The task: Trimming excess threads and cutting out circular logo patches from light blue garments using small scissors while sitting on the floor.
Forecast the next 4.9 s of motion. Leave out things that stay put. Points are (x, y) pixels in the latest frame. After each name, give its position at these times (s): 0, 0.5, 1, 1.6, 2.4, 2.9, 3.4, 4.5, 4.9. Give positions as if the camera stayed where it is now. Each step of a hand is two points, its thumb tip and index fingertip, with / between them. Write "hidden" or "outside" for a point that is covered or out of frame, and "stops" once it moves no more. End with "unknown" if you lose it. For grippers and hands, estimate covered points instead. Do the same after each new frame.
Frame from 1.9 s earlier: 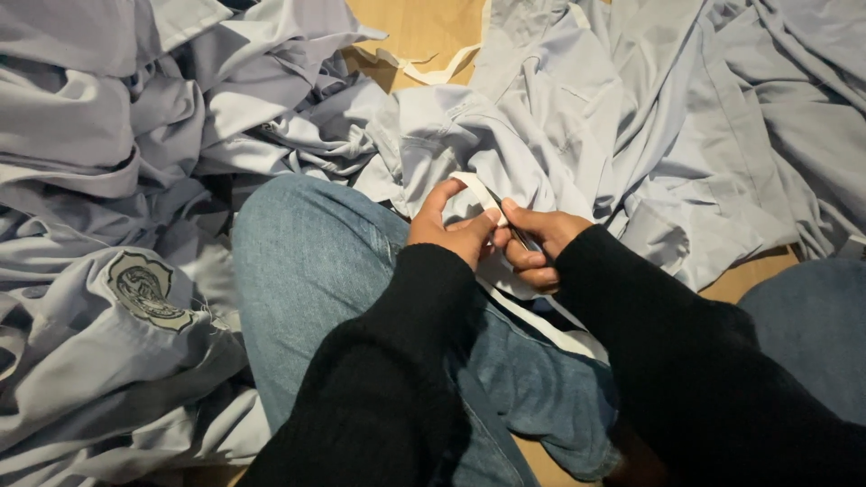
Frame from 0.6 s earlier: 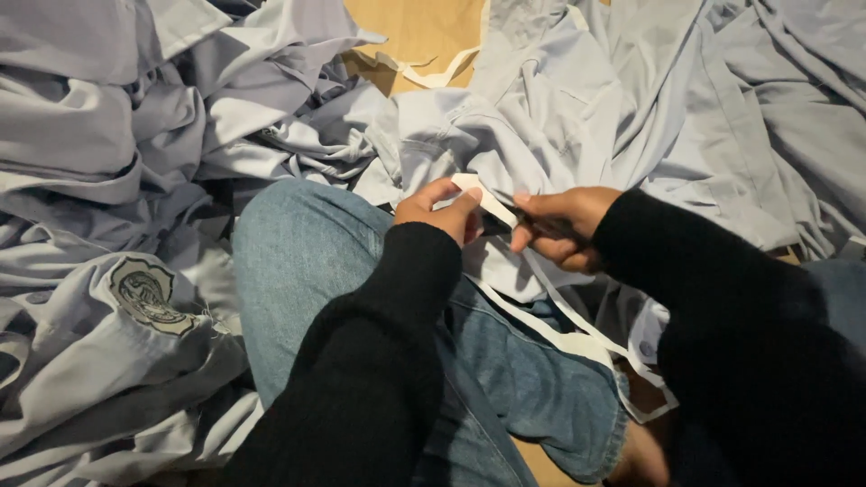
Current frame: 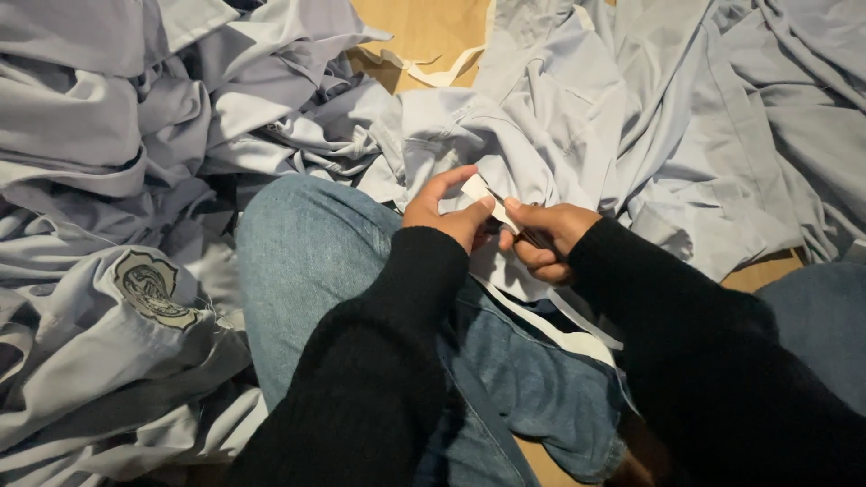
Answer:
small metal thread snips: (518, 226) (519, 225) (523, 234) (522, 239) (520, 233) (558, 199) (594, 167) (583, 158) (587, 200)
long white backing strip: (544, 325) (543, 326) (544, 325) (544, 325) (543, 326) (553, 328) (566, 334) (553, 328) (552, 328)
left hand: (496, 202)/(477, 172) (490, 203)/(477, 169) (487, 206)/(474, 173) (484, 211)/(472, 203) (488, 210)/(475, 197) (502, 234)/(494, 232) (534, 200)/(524, 214) (527, 195)/(516, 169) (499, 196)/(506, 183)
right hand: (510, 197)/(503, 246) (513, 200)/(505, 245) (509, 205)/(504, 250) (505, 205)/(501, 247) (507, 206)/(507, 246) (519, 169)/(560, 210) (563, 185)/(566, 191) (539, 175)/(551, 180) (584, 164)/(558, 223)

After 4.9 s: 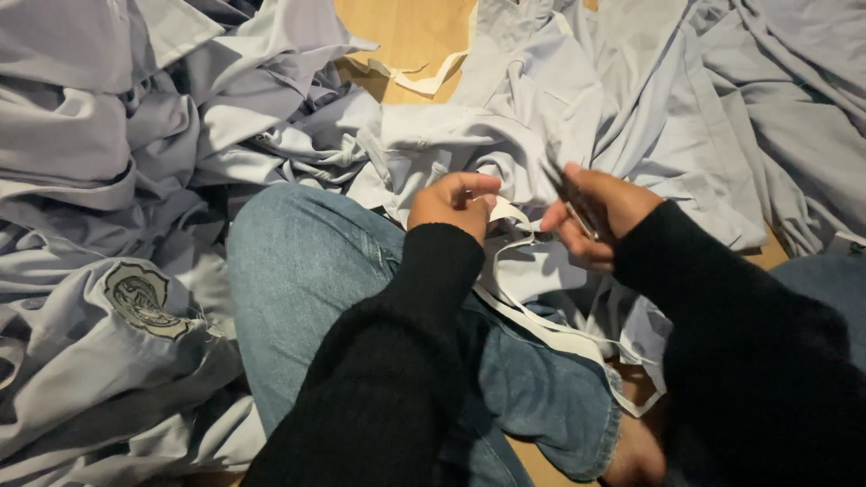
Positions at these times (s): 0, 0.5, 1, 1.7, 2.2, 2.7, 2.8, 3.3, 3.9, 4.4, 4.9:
small metal thread snips: (571, 200) (538, 218) (536, 224) (534, 232) (526, 230) (519, 229) (515, 228) stops
left hand: (486, 199)/(492, 186) (497, 205)/(501, 180) (495, 204)/(498, 179) (492, 214)/(492, 188) (489, 214)/(486, 184) (486, 213)/(482, 180) (489, 215)/(483, 180) (486, 215)/(476, 178) (493, 225)/(488, 187) (494, 229)/(485, 187) (479, 211)/(478, 204)
right hand: (567, 166)/(544, 223) (535, 203)/(538, 255) (527, 202)/(538, 261) (525, 208)/(532, 262) (514, 204)/(525, 261) (502, 203)/(511, 262) (499, 202)/(507, 259) (496, 205)/(505, 263) (502, 203)/(512, 259) (503, 204)/(511, 263) (495, 207)/(506, 264)

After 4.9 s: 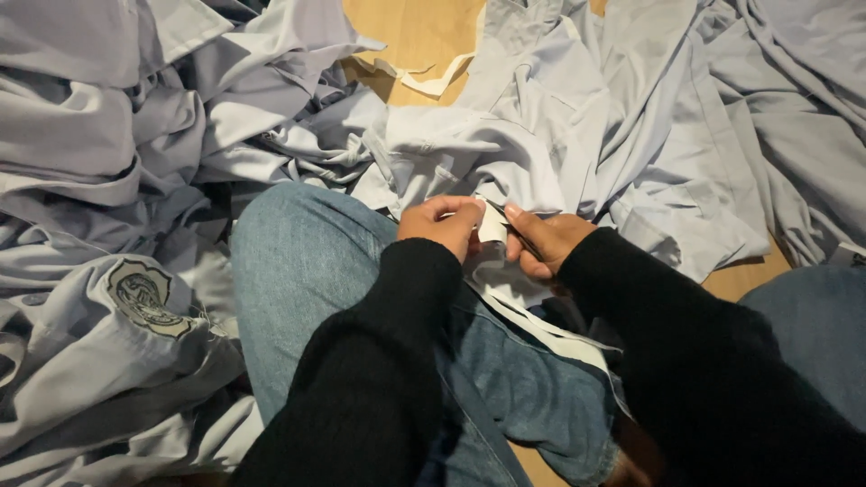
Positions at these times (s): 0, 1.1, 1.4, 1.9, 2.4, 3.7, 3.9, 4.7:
small metal thread snips: (517, 231) (506, 232) (500, 219) (592, 183) (598, 213) (713, 161) (691, 200) (648, 225)
light blue embroidered shirt: (525, 152) (524, 151) (524, 152) (525, 149) (533, 156) (550, 178) stops
long white backing strip: (544, 334) (536, 327) (538, 328) (654, 299) stops
left hand: (485, 213)/(483, 206) (487, 217)/(484, 215) (482, 225)/(482, 222) (481, 225)/(464, 186) (478, 159)/(465, 187) (471, 160)/(457, 143) (589, 247)/(601, 222) (508, 187)/(433, 154)
right hand: (502, 209)/(510, 266) (499, 209)/(505, 267) (500, 213)/(507, 268) (590, 160)/(578, 228) (576, 228)/(589, 218) (686, 168)/(662, 176) (678, 216)/(658, 227) (634, 234)/(645, 240)

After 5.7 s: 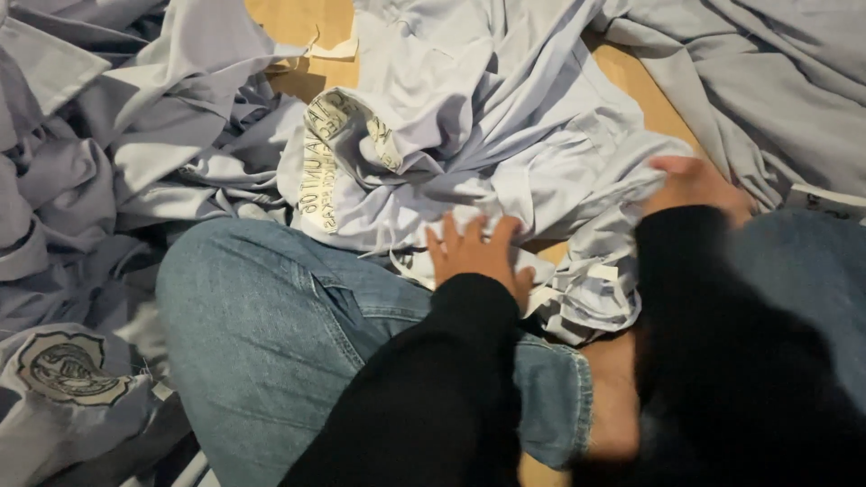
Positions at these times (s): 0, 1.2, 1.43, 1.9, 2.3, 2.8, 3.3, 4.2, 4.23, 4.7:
small metal thread snips: hidden (642, 156) (642, 148) (643, 130) (641, 173) (525, 214) (543, 213) (572, 211) (572, 212) (570, 186)
light blue embroidered shirt: (494, 169) (494, 160) (492, 166) (503, 160) (528, 163) (545, 171) (510, 185) (521, 175) stops
left hand: (528, 274)/(517, 231) (469, 206)/(412, 139) (497, 273)/(498, 277) (411, 182)/(350, 171) (569, 254)/(550, 236) (491, 97)/(428, 102) (521, 297)/(508, 285) (472, 207)/(424, 184) (472, 205)/(426, 186) (479, 210)/(431, 190)
right hand: (649, 173)/(639, 195) (630, 173)/(637, 220) (543, 230)/(538, 240) (630, 148)/(607, 154) (599, 192)/(633, 201) (485, 242)/(493, 225) (534, 141)/(562, 96) (549, 234)/(546, 211) (550, 230)/(546, 206) (501, 205)/(527, 199)

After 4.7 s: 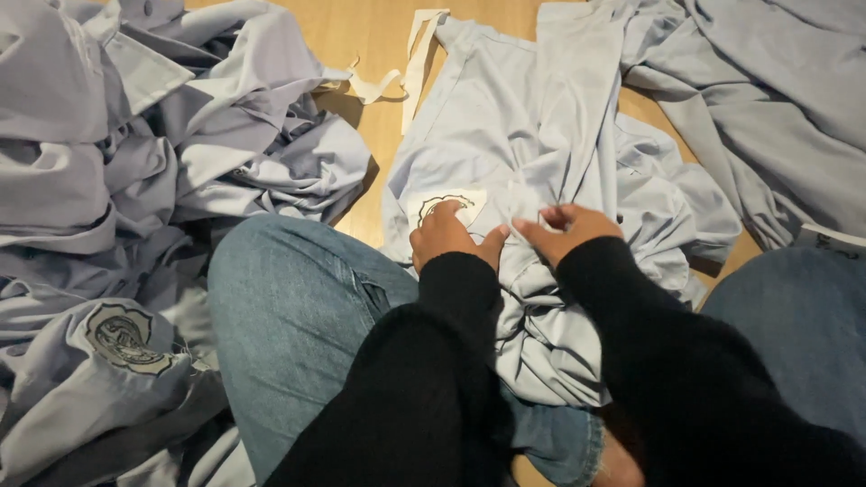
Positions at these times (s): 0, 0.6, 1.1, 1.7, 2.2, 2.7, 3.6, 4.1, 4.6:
small metal thread snips: (585, 211) (583, 171) (585, 186) (581, 181) (603, 165) (558, 169) (579, 164) (574, 173) (573, 204)
left hand: (498, 227)/(455, 207) (495, 216)/(489, 208) (499, 215)/(466, 209) (527, 241)/(503, 199) (491, 208)/(488, 208) (528, 278)/(537, 260) (550, 226)/(542, 264) (514, 187)/(516, 208) (498, 187)/(479, 204)
right hand: (520, 225)/(544, 222) (543, 177)/(550, 213) (535, 206)/(545, 203) (527, 211)/(537, 206) (567, 166)/(550, 183) (530, 199)/(541, 198) (543, 185)/(551, 186) (539, 188)/(544, 193) (553, 175)/(524, 213)

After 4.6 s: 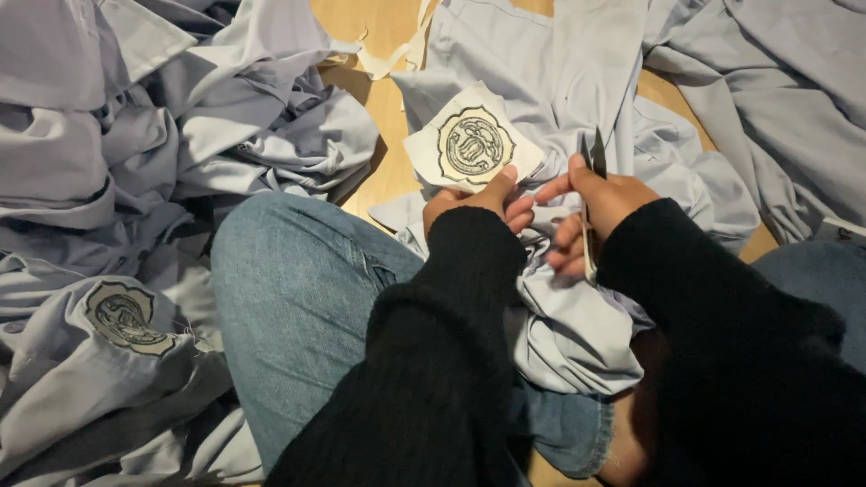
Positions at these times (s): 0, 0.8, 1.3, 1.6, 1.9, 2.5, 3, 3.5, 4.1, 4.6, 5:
small metal thread snips: (593, 189) (546, 203) (577, 223) (562, 211) (563, 196) (565, 166) (549, 177) (518, 225) (510, 220) stops
left hand: (514, 169)/(493, 187) (507, 172)/(487, 192) (503, 178)/(480, 192) (509, 179)/(481, 195) (507, 187)/(484, 202) (510, 157)/(491, 198) (499, 176)/(498, 169) (480, 161)/(479, 158) (481, 162)/(476, 162) (488, 163)/(472, 163) (476, 161)/(473, 166)
right hand: (574, 158)/(540, 198) (531, 206)/(522, 222) (567, 189)/(523, 216) (573, 182)/(538, 235) (578, 157)/(569, 198) (527, 181)/(539, 177) (516, 184)/(513, 200) (536, 195)/(501, 257) (519, 192)/(486, 241) (523, 199)/(496, 248) (520, 203)/(501, 255)

